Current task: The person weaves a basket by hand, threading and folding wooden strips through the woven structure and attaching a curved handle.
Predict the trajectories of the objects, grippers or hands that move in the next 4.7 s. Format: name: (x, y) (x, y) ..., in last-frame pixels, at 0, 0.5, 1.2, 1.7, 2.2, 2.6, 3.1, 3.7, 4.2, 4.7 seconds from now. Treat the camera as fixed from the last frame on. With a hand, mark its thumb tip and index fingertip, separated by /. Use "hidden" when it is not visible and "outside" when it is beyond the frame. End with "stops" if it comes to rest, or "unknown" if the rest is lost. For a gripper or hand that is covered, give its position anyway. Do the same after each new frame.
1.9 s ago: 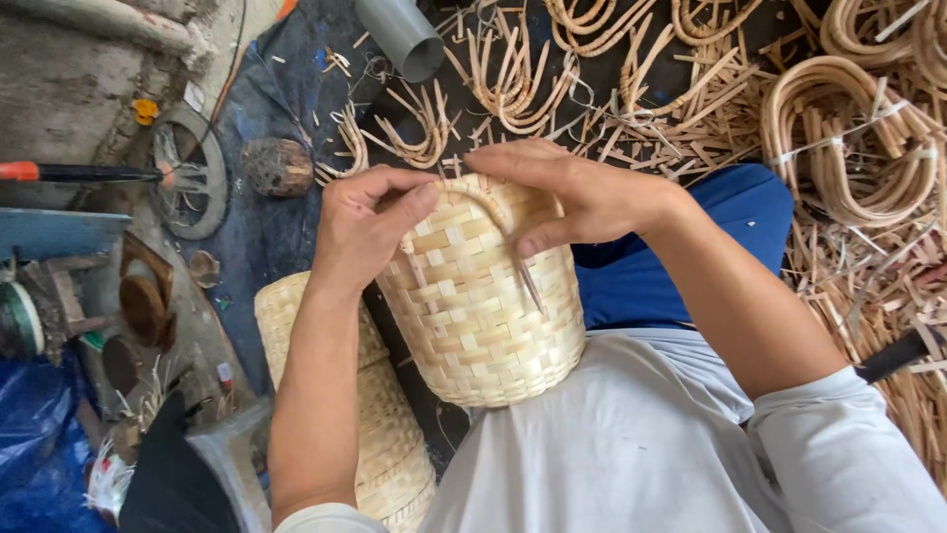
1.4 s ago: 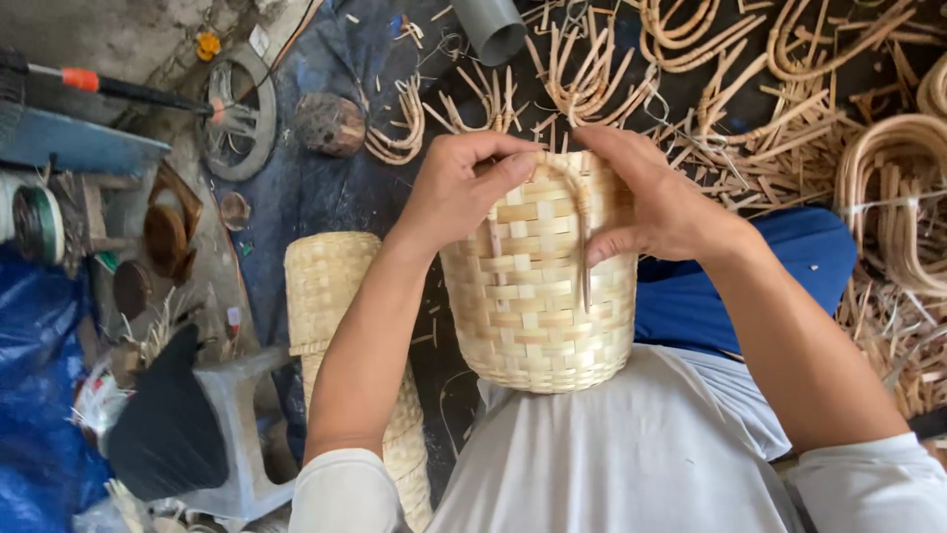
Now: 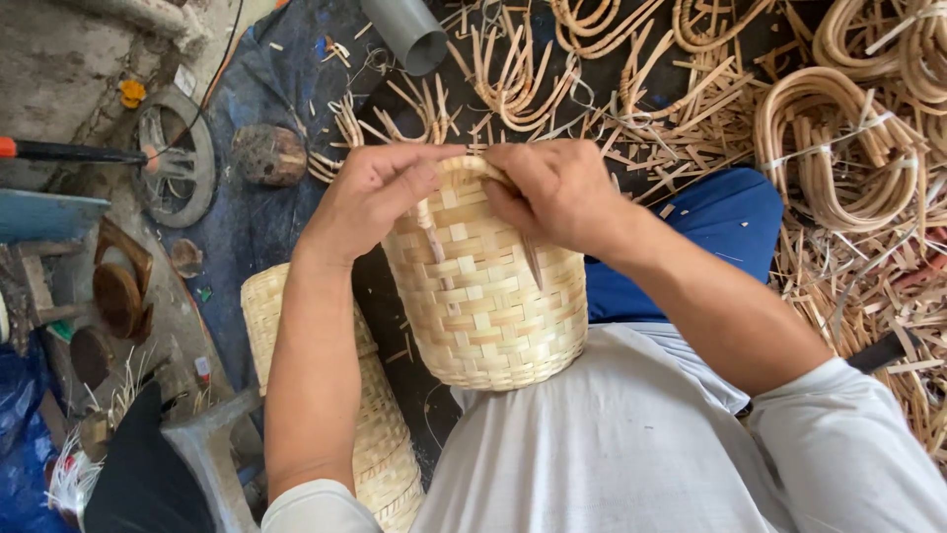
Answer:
woven bamboo basket: (488, 275) (500, 282) (506, 280) (512, 280) (511, 269) (504, 271) (574, 192) (623, 242) (623, 237) (619, 230)
curved rattan handle: (473, 185) (440, 201) (440, 213) (448, 213) (475, 205) (474, 204) (483, 253) (535, 287) (531, 277) (523, 256)
left hand: (436, 169)/(461, 157) (399, 163)/(444, 170) (403, 185)/(458, 179) (417, 192)/(472, 175) (463, 180)/(486, 169) (468, 181)/(474, 175) (444, 263)/(440, 245) (521, 274)/(516, 259) (537, 322)/(492, 236) (541, 322)/(533, 262)
right hand: (486, 182)/(490, 157) (444, 195)/(438, 156) (450, 212)/(434, 171) (460, 204)/(445, 170) (490, 197)/(492, 172) (497, 212)/(499, 185) (671, 96)/(622, 87) (709, 168)/(668, 151) (708, 166)/(668, 147) (707, 145)/(664, 139)

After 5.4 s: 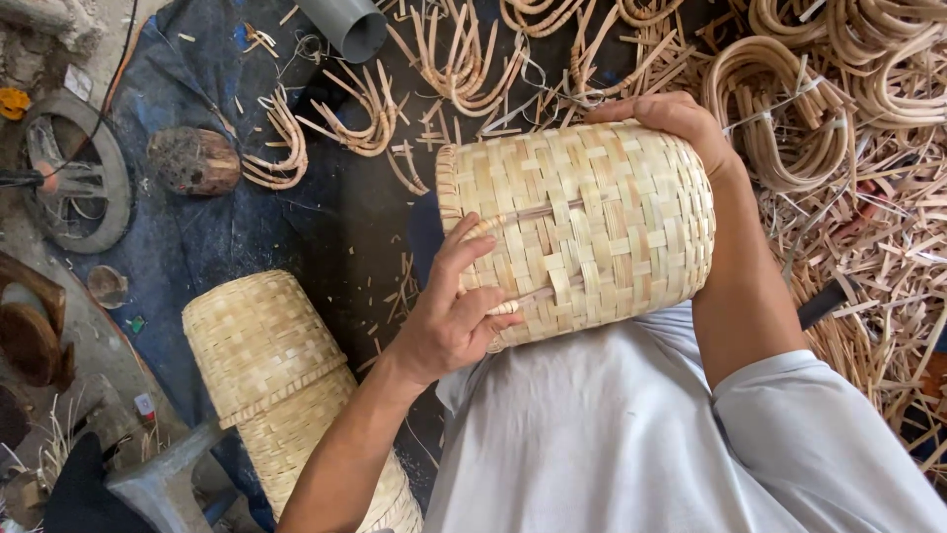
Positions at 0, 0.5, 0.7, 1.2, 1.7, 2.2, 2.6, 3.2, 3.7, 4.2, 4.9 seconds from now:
woven bamboo basket: (576, 232) (573, 227) (591, 230) (471, 206) (328, 247) (368, 266) (365, 263) (392, 288) (378, 286) (405, 283) (378, 344)
curved rattan handle: (488, 266) (482, 268) (503, 280) (379, 313) (323, 362) (357, 364) hidden hidden hidden hidden hidden
curved rattan handle: hidden hidden hidden hidden (573, 158) (568, 143) (571, 109) (454, 219) (431, 242) (511, 159) (317, 249)
left hand: (524, 319)/(498, 301) (468, 329)/(421, 216) (471, 286)/(501, 246) (396, 320)/(365, 273) (218, 285)/(217, 257) (260, 306)/(244, 278) (240, 295)/(236, 286) (270, 278)/(263, 268) (286, 219)/(283, 207) (312, 225)/(305, 225) (310, 287)/(302, 253)
right hand: (642, 115)/(602, 117) (652, 120)/(608, 119) (669, 130)/(623, 129) (597, 104)/(561, 105) (549, 145)/(561, 140) (559, 184)/(567, 162) (545, 156)/(563, 134) (470, 280)/(451, 196) (442, 300)/(414, 221) (532, 146)/(515, 131) (315, 231)/(300, 221)

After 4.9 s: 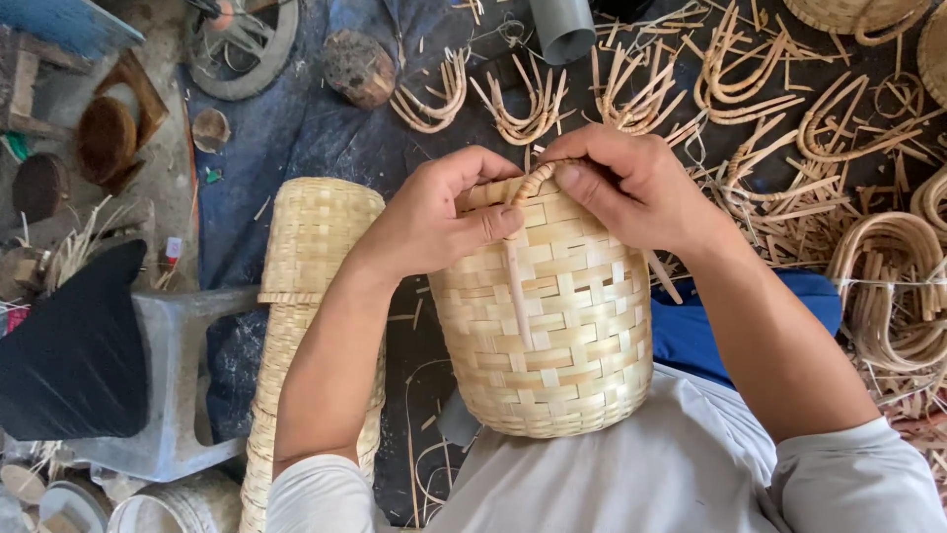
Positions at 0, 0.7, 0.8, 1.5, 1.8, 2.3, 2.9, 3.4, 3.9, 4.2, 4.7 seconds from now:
woven bamboo basket: (543, 303) (543, 308) (541, 309) (548, 301) (551, 303) (552, 302) (552, 304) (550, 302) (551, 307) (548, 307) (556, 326)
curved rattan handle: (570, 190) (581, 202) (578, 203) (587, 194) (600, 181) (594, 204) (596, 182) (610, 143) (603, 175) (605, 199) (606, 220)
left hand: (523, 219)/(523, 188) (540, 238)/(527, 191) (540, 238)/(525, 194) (542, 254)/(525, 173) (548, 267)/(528, 177) (547, 275)/(528, 176) (545, 278)/(528, 179) (547, 258)/(523, 183) (542, 277)/(526, 192) (541, 280)/(524, 193) (536, 236)/(516, 203)
right hand: (561, 175)/(547, 160) (565, 187)/(552, 175) (567, 189)/(557, 175) (588, 178)/(572, 160) (597, 163)/(581, 151) (585, 188)/(568, 172) (595, 166)/(584, 150) (615, 124)/(613, 109) (590, 168)/(582, 149) (594, 207)/(584, 184) (590, 208)/(575, 169)

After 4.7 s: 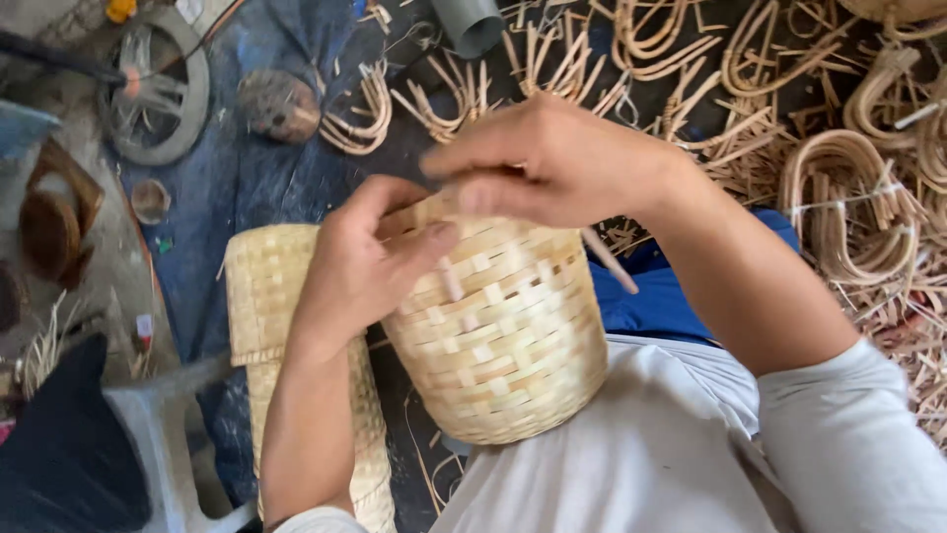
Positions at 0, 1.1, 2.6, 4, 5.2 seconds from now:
woven bamboo basket: (494, 315) (632, 241) (633, 243) (639, 252) (651, 255)
curved rattan handle: (506, 200) (515, 294) (530, 294) (524, 303) (538, 297)
left hand: (447, 233)/(421, 205) (515, 239)/(545, 216) (543, 211)/(567, 228) (550, 238)/(560, 245) (547, 235)/(566, 236)
right hand: (478, 196)/(451, 160) (699, 224)/(720, 164) (615, 277)/(702, 181) (609, 310)/(690, 200) (585, 289)/(694, 205)

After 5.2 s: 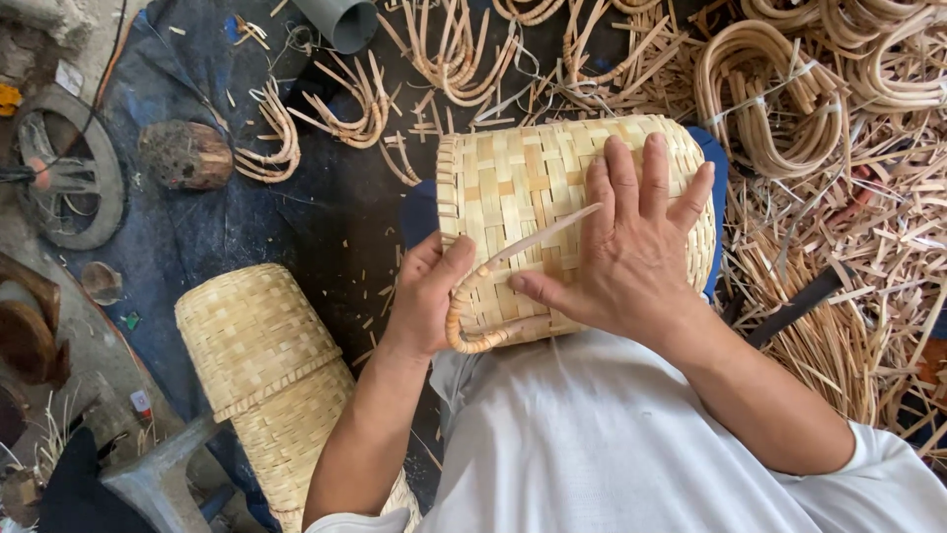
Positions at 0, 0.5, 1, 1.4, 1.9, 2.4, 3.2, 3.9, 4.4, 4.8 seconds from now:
woven bamboo basket: (574, 230) (479, 204) (491, 190) (484, 218) (517, 237) (539, 241) (542, 242) (548, 241) (531, 234) (522, 243)
curved rattan handle: (473, 303) (342, 207) (473, 74) (487, 101) (496, 133) (471, 162) (485, 168) (498, 196) (510, 140) (512, 141)
left hand: (463, 241)/(487, 233) (386, 135)/(398, 139) (398, 113)/(416, 102) (441, 115)/(436, 114) (434, 110)/(469, 109) (413, 125)/(470, 118) (437, 121)/(498, 112) (442, 197)/(496, 136) (466, 95)/(478, 131) (455, 114)/(486, 88)
right hand: (515, 284)/(608, 162) (580, 132)/(568, 46) (526, 51)/(532, 19) (562, 60)/(557, 34) (484, 115)/(510, 102) (462, 150)/(482, 123) (468, 151)/(499, 130) (487, 188)/(516, 163) (515, 131)/(539, 123) (508, 127)/(533, 96)

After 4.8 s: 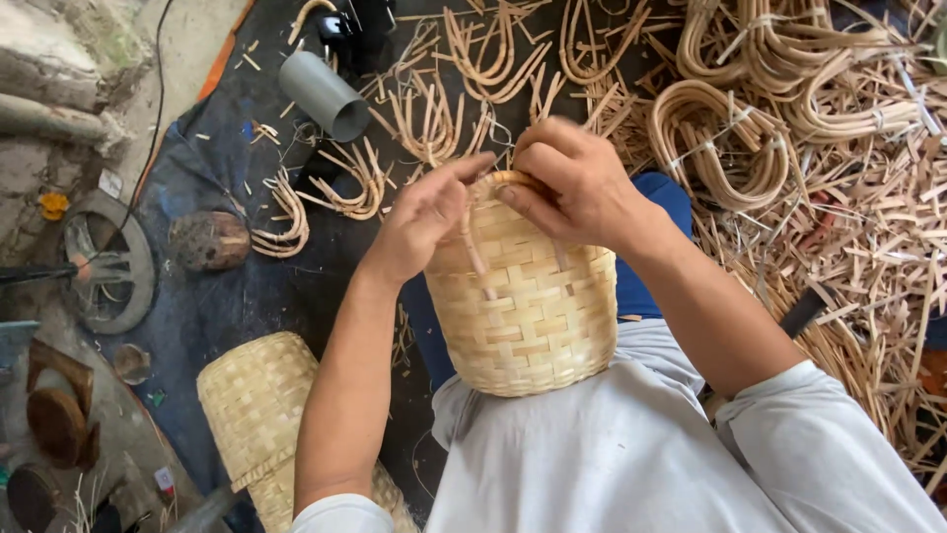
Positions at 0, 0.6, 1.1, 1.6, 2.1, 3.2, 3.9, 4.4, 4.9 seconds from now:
woven bamboo basket: (522, 286) (518, 260) (536, 259) (540, 258) (548, 251) (573, 265) (563, 264) stops
curved rattan handle: (507, 201) (488, 193) (496, 193) (492, 201) (508, 188) (484, 321) (483, 318) (484, 309) (487, 306)
left hand: (460, 182)/(484, 162) (579, 314)/(553, 297) (589, 315)/(558, 297) (586, 312)/(559, 300) (565, 284)/(530, 258) (471, 319)/(464, 293) (481, 293)/(477, 281) (514, 355)/(486, 340) (530, 348)/(501, 336)
right hand: (504, 191)/(522, 166) (478, 185)/(525, 175) (472, 187)/(519, 174) (472, 187)/(510, 178) (509, 182)/(540, 171) (638, 188)/(608, 168) (607, 191)/(585, 173) (612, 167)/(591, 162) (604, 163)/(580, 161)

